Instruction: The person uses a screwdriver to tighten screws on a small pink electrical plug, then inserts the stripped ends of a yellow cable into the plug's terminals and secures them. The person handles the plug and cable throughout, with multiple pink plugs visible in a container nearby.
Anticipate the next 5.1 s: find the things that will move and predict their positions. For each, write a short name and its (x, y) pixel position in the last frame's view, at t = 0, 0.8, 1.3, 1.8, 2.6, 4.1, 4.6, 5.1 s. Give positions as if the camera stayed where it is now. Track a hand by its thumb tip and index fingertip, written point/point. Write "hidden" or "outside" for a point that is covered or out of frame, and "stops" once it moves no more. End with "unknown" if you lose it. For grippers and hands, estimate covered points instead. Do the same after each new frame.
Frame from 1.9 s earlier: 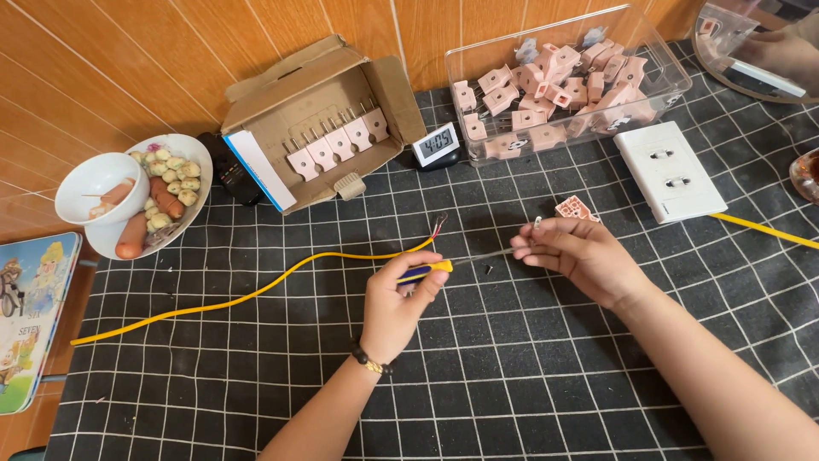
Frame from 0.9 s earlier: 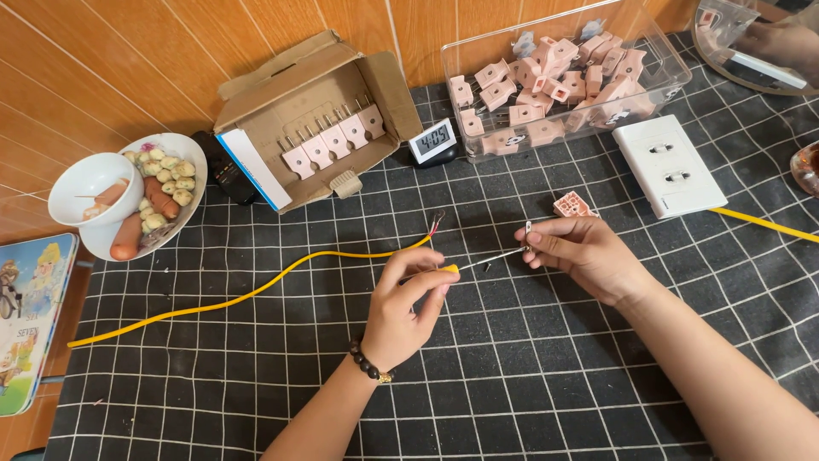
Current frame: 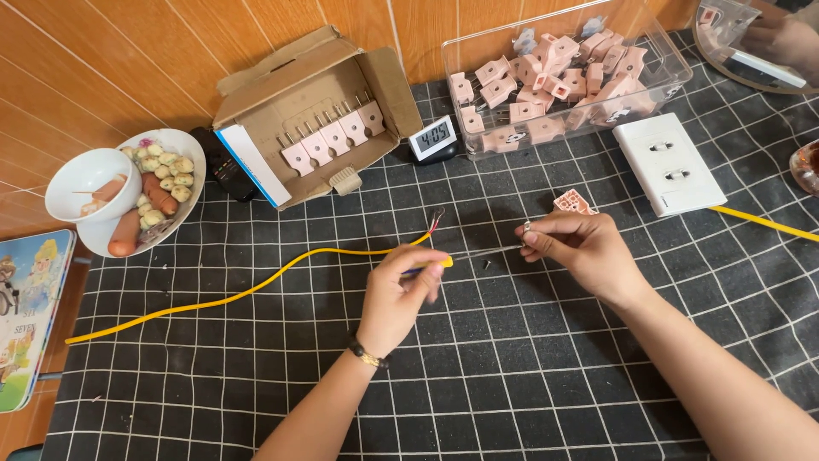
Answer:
metal plug prong: (526, 234) (522, 238) (511, 269) (524, 281) stops
left hand: (437, 263)/(446, 255) (434, 261)/(441, 257) (417, 251)/(433, 258) (418, 253)/(433, 259) (441, 269)/(446, 252) (436, 263)/(440, 249) stops
right hand: (526, 239)/(520, 232) (521, 242)/(514, 236) (516, 279)/(512, 262) (527, 255)/(528, 241) (528, 235)/(523, 234) (524, 245)/(522, 237) stops

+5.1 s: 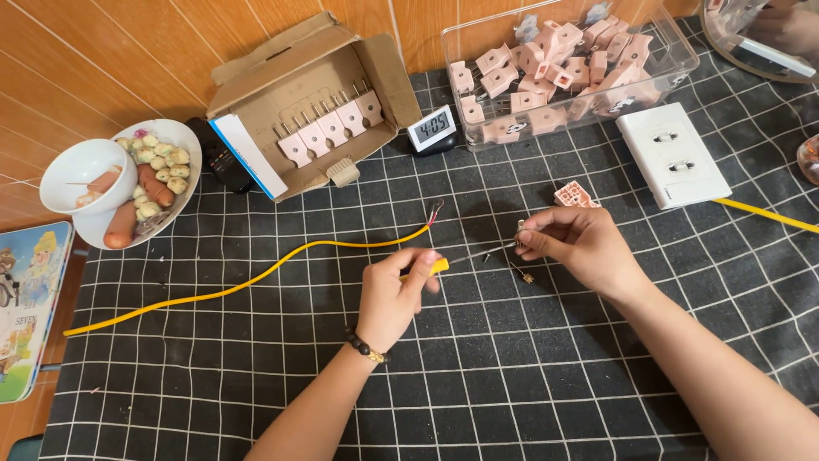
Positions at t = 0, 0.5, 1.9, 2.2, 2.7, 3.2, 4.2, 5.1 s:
yellow cable with stripped ends: (256, 278) (256, 278) (259, 293) (257, 294) (257, 294) (258, 293) (277, 322) (281, 315)
metal plug prong: (520, 234) (522, 227) (513, 258) (513, 261) (512, 261) (515, 259) (523, 265) (512, 248)
left hand: (431, 254)/(439, 258) (436, 264)/(432, 252) (436, 272)/(433, 257) (414, 262)/(414, 246) (413, 284)/(416, 267) (407, 304)/(404, 300) (451, 285)/(476, 252) (453, 292)/(494, 277)
right hand: (521, 240)/(518, 233) (527, 229)/(526, 225) (515, 259)/(509, 261) (515, 260)/(508, 263) (514, 260)/(509, 262) (516, 257)/(510, 259) (520, 264)/(515, 271) (519, 249)/(511, 249)

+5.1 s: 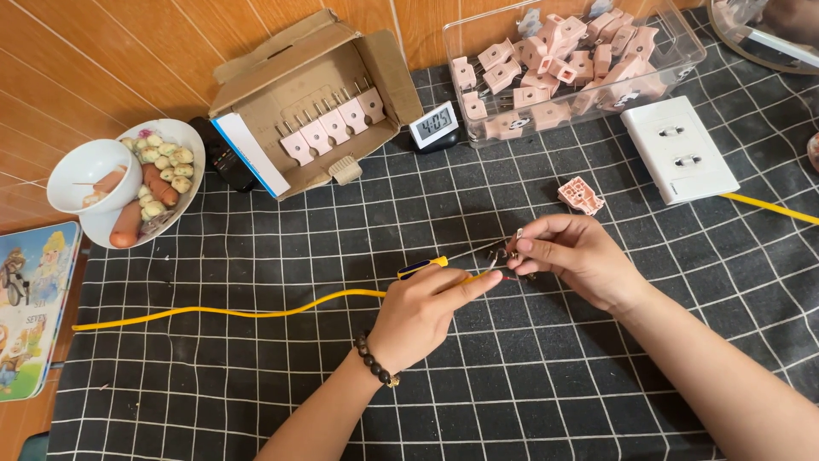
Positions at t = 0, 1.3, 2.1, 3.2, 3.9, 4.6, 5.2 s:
yellow and blue screwdriver: (439, 261) (439, 261) (439, 261) (439, 261) (414, 233) (418, 263) (422, 263)
yellow cable with stripped ends: (284, 312) (290, 304) stops
metal plug prong: (516, 245) (516, 268) (519, 266) (514, 265) (509, 246) stops
left hand: (456, 289)/(497, 274) (459, 289)/(491, 288) (467, 298)/(498, 300) (467, 302)/(497, 298) (411, 243)/(414, 225) (413, 258)/(416, 263) (410, 260)/(424, 247)
right hand: (522, 246)/(514, 245) (515, 277)/(510, 265) (521, 273)/(512, 265) (515, 271)/(505, 261) (509, 252)/(502, 240) stops

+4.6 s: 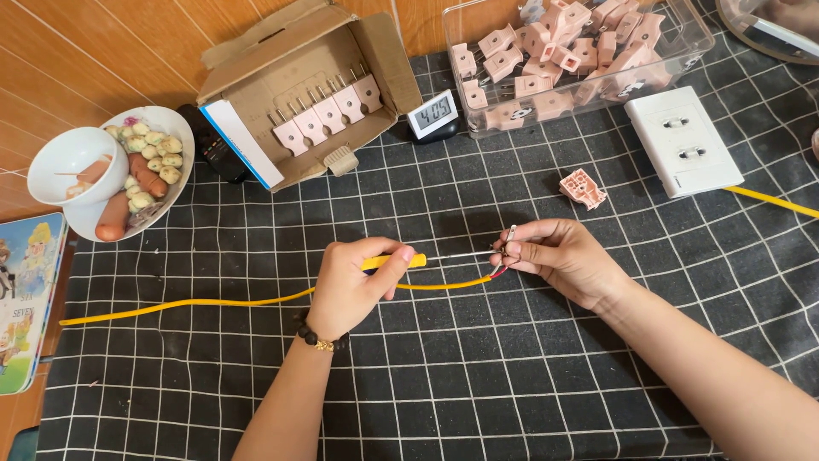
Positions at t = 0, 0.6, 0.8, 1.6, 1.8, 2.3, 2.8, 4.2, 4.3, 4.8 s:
yellow and blue screwdriver: (415, 260) (419, 259) (418, 259) (420, 261) (423, 263) (427, 294) (439, 301) (445, 302) (446, 302) (439, 298)
metal plug prong: (508, 241) (507, 244) (506, 243) (510, 242) (511, 243) (500, 246) (505, 249) (501, 225) stops
left hand: (410, 255)/(413, 259) (407, 256)/(422, 243) (421, 271)/(426, 230) (417, 268)/(431, 249) (422, 270)/(437, 252) (443, 287)/(448, 271) (439, 288)/(460, 272) (447, 294)/(465, 275) (447, 294)/(465, 276) (449, 303)/(464, 278)
right hand: (508, 248)/(500, 235) (505, 252)/(501, 239) (504, 253)/(499, 240) (512, 247)/(509, 237) (513, 246)/(510, 236) (507, 241)/(503, 235) (518, 232)/(503, 231) (528, 229)/(524, 227) (525, 230)/(521, 228) (518, 236)/(515, 231)

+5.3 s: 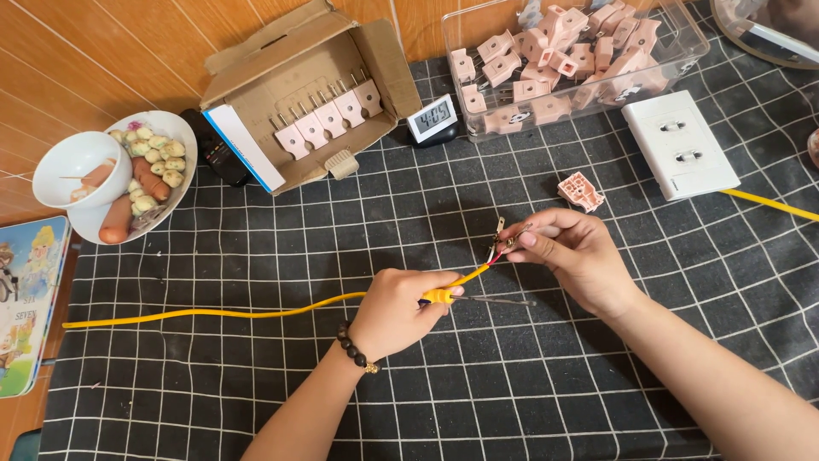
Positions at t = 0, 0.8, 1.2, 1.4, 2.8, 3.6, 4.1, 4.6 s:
yellow and blue screwdriver: (440, 296) (448, 303) (450, 307) (446, 302) (413, 266) (419, 261) (419, 256) (422, 263)
yellow cable with stripped ends: (284, 312) (285, 317) (283, 307) (282, 301) stops
metal plug prong: (516, 238) (519, 240) (516, 245) (514, 242) (500, 245) (502, 244) stops
left hand: (447, 305)/(461, 276) (454, 306)/(464, 279) (452, 299)/(463, 281) (453, 286)/(461, 265) (404, 253)/(412, 276) (415, 261)/(429, 247) (414, 266)/(432, 261) (421, 270)/(433, 255)
right hand: (520, 237)/(515, 231) (523, 241)/(518, 229) (523, 245)/(508, 237) (520, 242)/(508, 233) (506, 252)/(502, 242) stops

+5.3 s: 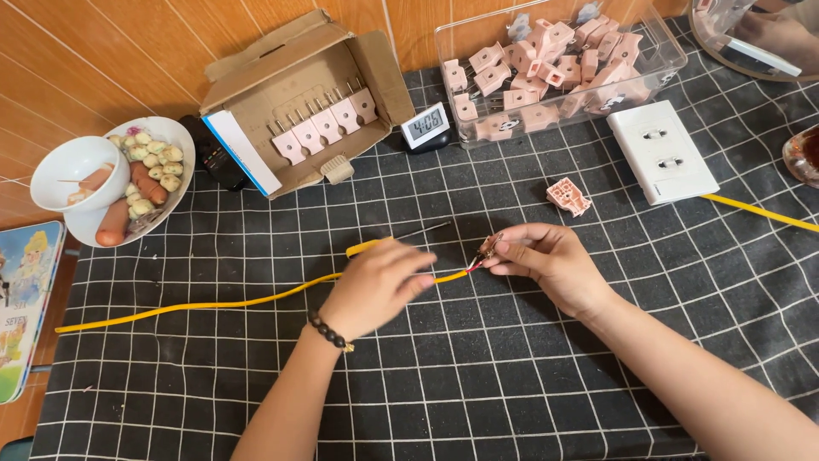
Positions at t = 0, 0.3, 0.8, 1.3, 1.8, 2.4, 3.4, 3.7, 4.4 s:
yellow cable with stripped ends: (273, 298) (275, 304) (281, 316) stops
metal plug prong: (490, 247) (487, 219) (499, 218) (502, 221) (511, 231) stops
metal plug prong: (484, 247) (480, 222) (490, 218) (487, 218) (492, 224) (491, 226) stops
pink plug shell half: (564, 195) (568, 192) (541, 202) (511, 239) (507, 240) (503, 240) (501, 245) stops
left hand: (427, 274)/(431, 261) (437, 279)/(445, 263) (455, 289)/(466, 268) (458, 287)/(468, 262) (436, 291)/(480, 270) (438, 296)/(483, 271) (451, 298)/(485, 272) stops
right hand: (498, 245)/(490, 239) (558, 194)/(568, 174) (537, 203)/(546, 194) (501, 240)/(489, 240) (500, 248)/(487, 227) (499, 248)/(484, 226) (499, 243)/(482, 236) stops

